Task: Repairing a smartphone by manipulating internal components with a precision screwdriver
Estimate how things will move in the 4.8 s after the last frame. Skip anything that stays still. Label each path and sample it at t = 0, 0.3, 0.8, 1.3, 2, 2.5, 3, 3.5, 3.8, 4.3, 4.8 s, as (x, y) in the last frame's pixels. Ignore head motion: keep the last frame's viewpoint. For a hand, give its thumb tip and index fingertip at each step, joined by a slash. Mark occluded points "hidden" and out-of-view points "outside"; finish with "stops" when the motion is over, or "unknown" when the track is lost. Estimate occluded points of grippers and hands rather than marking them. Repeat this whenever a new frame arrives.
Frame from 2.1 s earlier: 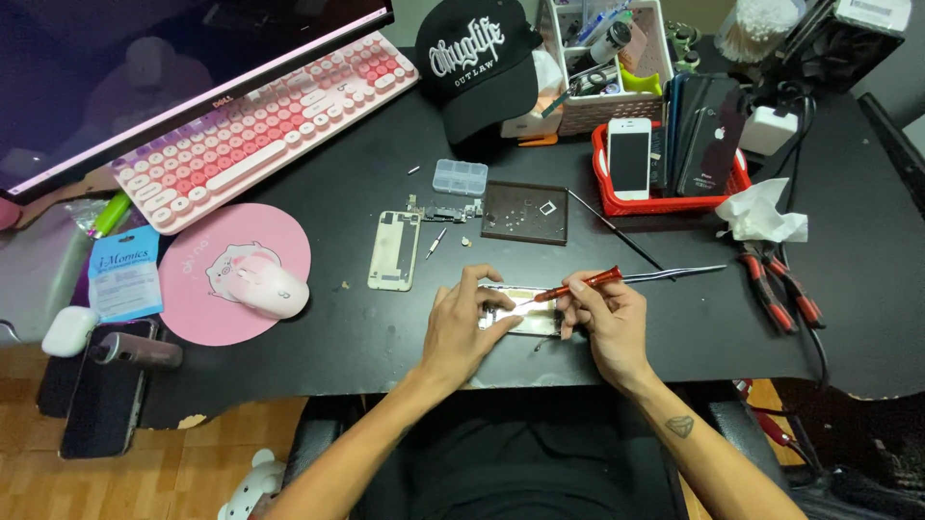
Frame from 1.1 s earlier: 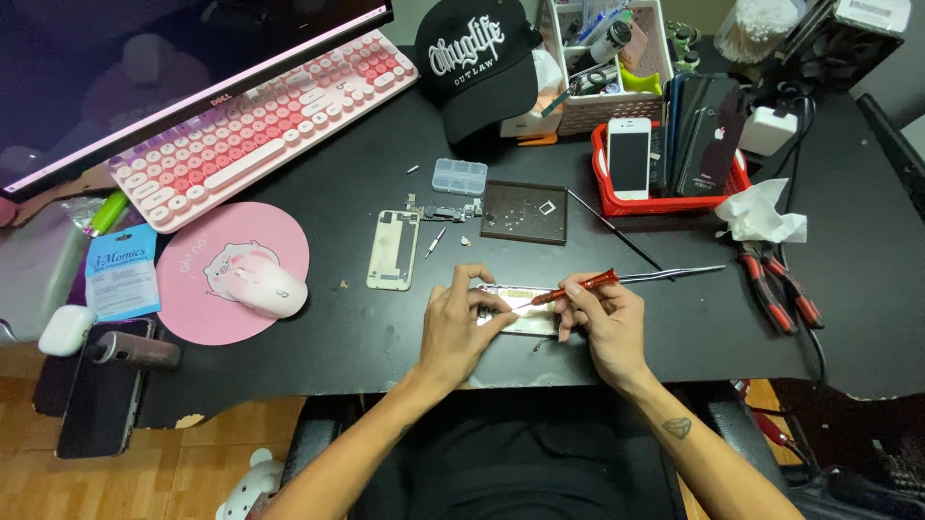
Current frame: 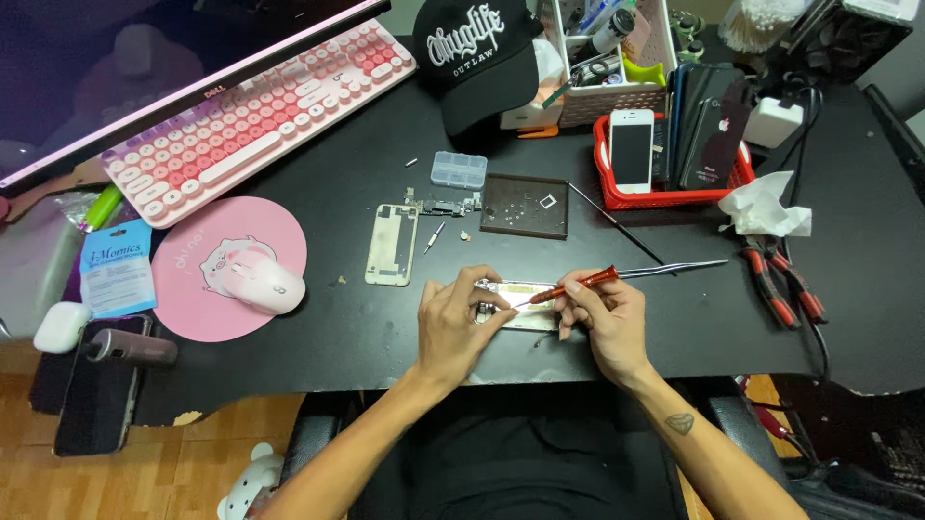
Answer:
left hand: (515, 313)/(498, 284) (514, 312)/(498, 284) (513, 311)/(499, 282) (515, 312)/(501, 273) (524, 340)/(485, 243) (512, 309)/(500, 279) stops

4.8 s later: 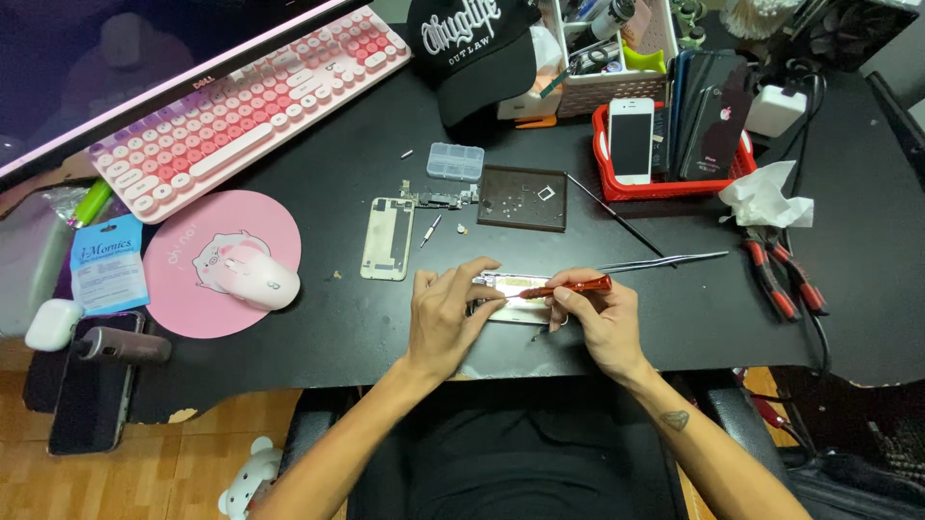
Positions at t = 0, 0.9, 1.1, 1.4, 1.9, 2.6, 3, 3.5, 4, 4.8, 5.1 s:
left hand: (505, 299)/(500, 267) (504, 300)/(497, 243) (504, 300)/(494, 241) (505, 302)/(491, 239) (499, 295)/(491, 243) (492, 287)/(484, 243) (498, 292)/(490, 249) (503, 297)/(479, 236) (506, 302)/(485, 237) (509, 301)/(490, 242) (509, 301)/(491, 244)
right hand: (555, 289)/(548, 286) (561, 286)/(554, 283) (560, 286)/(553, 284) (557, 288)/(552, 283) (543, 303)/(545, 292) stops

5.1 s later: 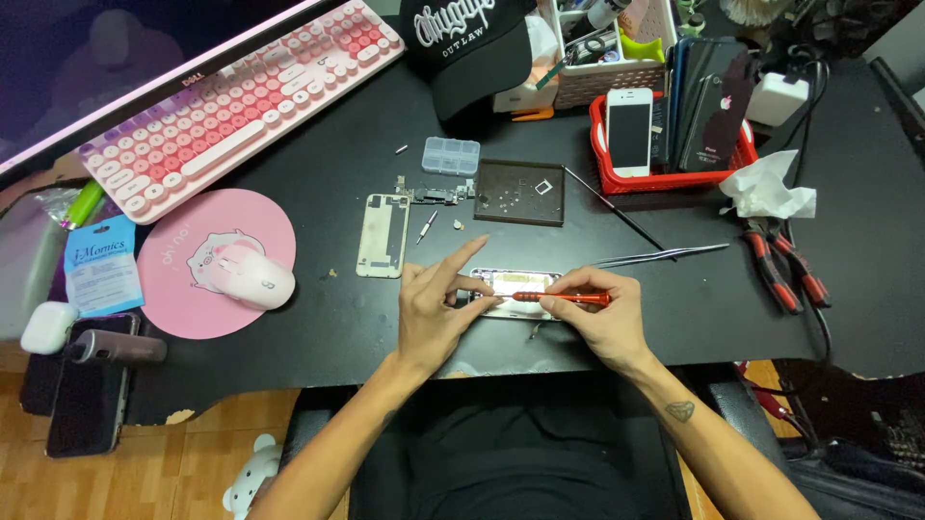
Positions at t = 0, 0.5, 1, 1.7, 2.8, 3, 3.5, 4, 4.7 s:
left hand: (505, 298)/(486, 240) (502, 297)/(481, 241) (498, 294)/(483, 257) (500, 295)/(487, 256) (494, 293)/(492, 257) stops

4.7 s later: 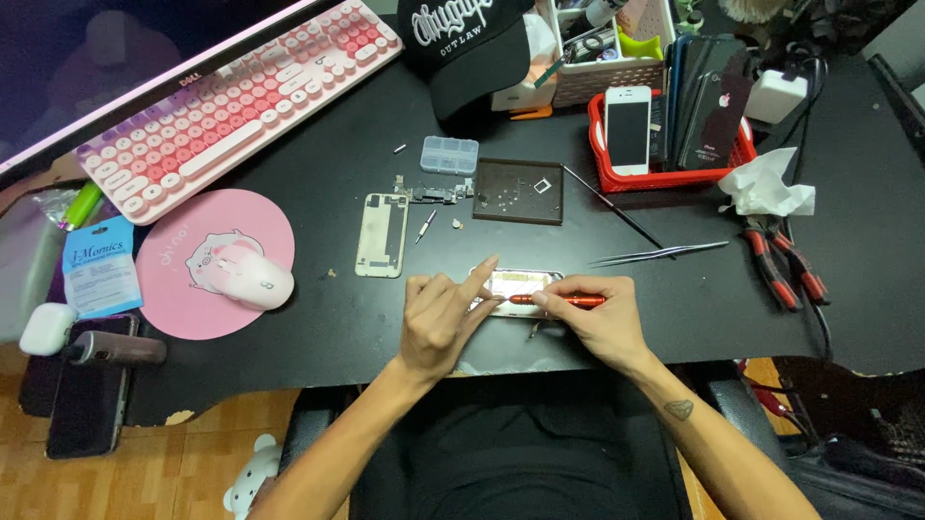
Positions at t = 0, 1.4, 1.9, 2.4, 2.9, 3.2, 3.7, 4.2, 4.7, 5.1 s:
left hand: (497, 292)/(494, 259) (502, 343)/(448, 215) (494, 336)/(440, 211) (494, 337)/(443, 213) (497, 336)/(447, 213) (500, 344)/(469, 227) (497, 302)/(482, 263) (494, 295)/(474, 267) stops
right hand: (537, 299)/(539, 298) (536, 287)/(542, 275) (525, 293)/(532, 278) (537, 294)/(543, 283) (536, 293)/(539, 283) (538, 293)/(541, 285) (537, 296)/(541, 289) stops

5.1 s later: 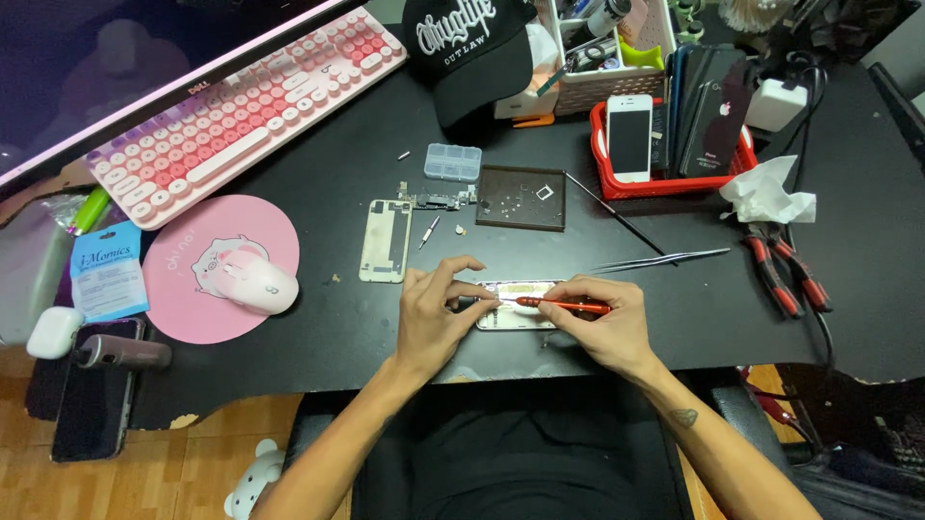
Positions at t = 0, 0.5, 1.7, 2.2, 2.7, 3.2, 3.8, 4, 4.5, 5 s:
left hand: (497, 301)/(482, 275) (501, 301)/(484, 275) (499, 301)/(486, 272) (500, 301)/(492, 273) (500, 300)/(495, 281) (499, 301)/(497, 279) (470, 266)/(463, 239) (457, 258)/(457, 243) (462, 263)/(465, 259) (478, 273)/(478, 273)

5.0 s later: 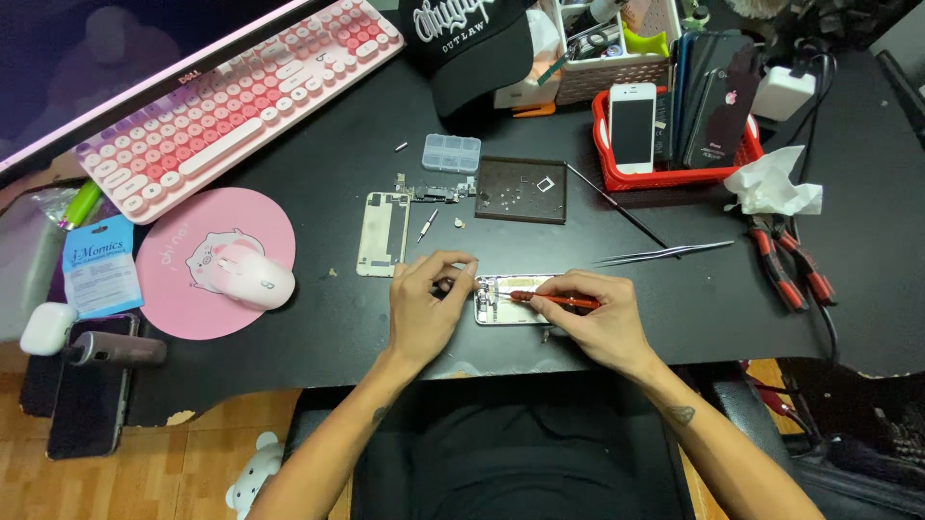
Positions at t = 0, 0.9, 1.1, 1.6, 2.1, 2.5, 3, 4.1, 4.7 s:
left hand: (477, 267)/(477, 267) (478, 271)/(479, 275) (479, 272)/(480, 276) (481, 278)/(485, 264) (473, 293)/(486, 263) (472, 290)/(486, 262) (472, 287)/(486, 262) (489, 295)/(491, 253) (477, 291)/(469, 243)

